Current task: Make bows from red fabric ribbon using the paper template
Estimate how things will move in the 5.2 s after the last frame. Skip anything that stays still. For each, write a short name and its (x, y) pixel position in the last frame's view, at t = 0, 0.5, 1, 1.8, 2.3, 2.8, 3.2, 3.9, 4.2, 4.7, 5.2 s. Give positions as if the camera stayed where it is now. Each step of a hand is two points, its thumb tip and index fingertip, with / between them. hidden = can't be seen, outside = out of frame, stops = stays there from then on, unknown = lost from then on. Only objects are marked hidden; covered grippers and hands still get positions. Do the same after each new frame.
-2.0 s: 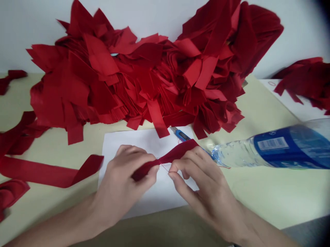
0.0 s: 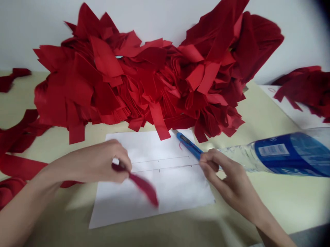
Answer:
red ribbon bow: (131, 176) hidden hidden (143, 146) (159, 162) (166, 171) (161, 163) (161, 161) (161, 158) (163, 166) (164, 168)
thin red thread: (165, 160) (154, 159) (178, 184) (190, 183) (185, 190) (183, 191) (179, 188) (186, 193) (166, 176) hidden hidden
right hand: (201, 164)/(202, 170) (198, 168)/(198, 172) (203, 177)/(202, 180) (207, 175)/(203, 164) (183, 172)/(190, 165) (172, 179)/(176, 176) (182, 164)/(176, 160) (178, 164)/(176, 173) (175, 171)/(173, 180) (169, 168)/(190, 191) (170, 169)/(189, 189)

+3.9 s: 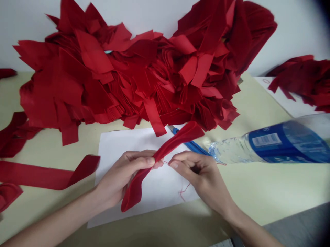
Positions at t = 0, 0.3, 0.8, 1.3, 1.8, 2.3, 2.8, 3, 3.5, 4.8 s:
red ribbon bow: (156, 157) (155, 154) (158, 162) (159, 164) (158, 163) (163, 180) (158, 164) (159, 163) (163, 199) (154, 164)
thin red thread: (181, 187) (160, 171) hidden hidden hidden (187, 195) hidden hidden hidden (156, 181)
left hand: (158, 159)/(162, 162) (157, 156)/(160, 164) (159, 165)/(163, 171) (161, 167)/(166, 170) (156, 165)/(161, 167) (162, 183)/(166, 194) (159, 165)/(160, 178) (160, 164)/(162, 177) (160, 195)/(159, 206) (153, 175)/(155, 188)
right hand: (172, 159)/(172, 168) (169, 166)/(168, 175) (163, 164)/(185, 185) (164, 165)/(184, 183) (161, 165)/(164, 177) (166, 172)/(167, 178) (166, 181)/(163, 189) (169, 185)/(171, 193) (167, 178)/(172, 188) (169, 188)/(177, 208)

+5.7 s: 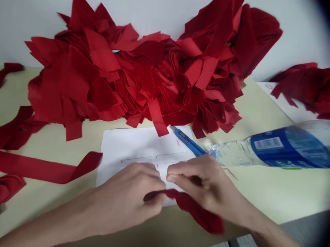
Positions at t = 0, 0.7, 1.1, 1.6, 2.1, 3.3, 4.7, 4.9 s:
red ribbon bow: (166, 193) (160, 188) (155, 155) (158, 159) (162, 160) (167, 165) (162, 162) (156, 161)
thin red thread: (162, 170) (161, 165) (160, 162) (162, 164) hidden hidden hidden hidden
left hand: (159, 189)/(151, 205) (152, 186)/(151, 199) (151, 157)/(156, 160) (153, 163)/(159, 164) (157, 162)/(157, 165) (164, 161)/(165, 170) (160, 166)/(159, 181) (147, 164)/(153, 169)
right hand: (173, 178)/(179, 195) (171, 190)/(183, 206) (165, 168)/(168, 178) (164, 168)/(167, 180) (165, 171)/(166, 177) (168, 168)/(168, 178) (169, 164)/(168, 164) (182, 168)/(176, 149)

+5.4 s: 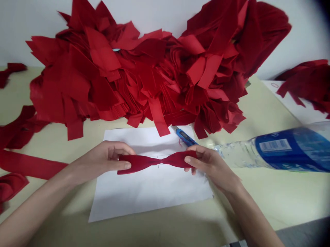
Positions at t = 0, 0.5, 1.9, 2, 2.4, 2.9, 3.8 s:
left hand: (132, 162)/(135, 157) (132, 164)/(131, 157) (134, 190)/(151, 177) (137, 186)/(152, 173) (136, 184)/(150, 169) (142, 186)/(151, 170) (142, 186)/(151, 170)
right hand: (183, 157)/(186, 157) (181, 157)/(184, 152) (172, 162)/(165, 158) (171, 162)/(165, 159) (173, 162)/(167, 159) (189, 165)/(183, 162) (187, 166)/(185, 165)

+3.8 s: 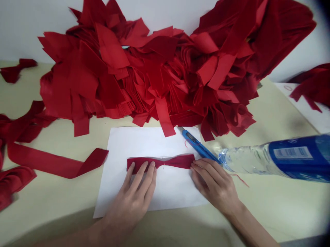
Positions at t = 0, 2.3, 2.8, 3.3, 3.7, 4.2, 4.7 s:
red ribbon strip: (57, 166) (134, 188) (201, 178) (177, 188) (175, 190) (170, 206) (157, 167)
left hand: (147, 187)/(155, 171) (135, 181)/(140, 174) (122, 178)/(116, 186) (157, 193)/(162, 201) (155, 223)/(161, 210) (133, 206)/(143, 207) (122, 156)/(122, 165)
right hand: (193, 169)/(191, 168) (168, 210)/(173, 150) unknown

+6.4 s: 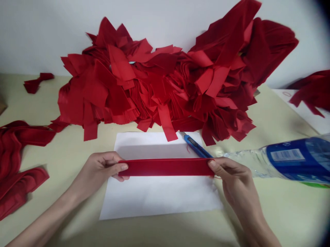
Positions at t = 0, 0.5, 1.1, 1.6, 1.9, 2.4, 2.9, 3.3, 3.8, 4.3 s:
red ribbon strip: (166, 167) (148, 175) (174, 186) (181, 175) (183, 174) (181, 175) (181, 177) (179, 178) (176, 178) (164, 179)
left hand: (129, 163)/(124, 171) (118, 168)/(110, 178) unknown
right hand: (208, 160)/(209, 166) (200, 164)/(196, 161) (223, 179)/(233, 172) (224, 170)/(229, 167) (225, 173)/(224, 168) (229, 176)/(229, 171) (231, 175)/(236, 171) (225, 175)/(228, 169) (223, 172)/(219, 162) (174, 190)/(168, 182)

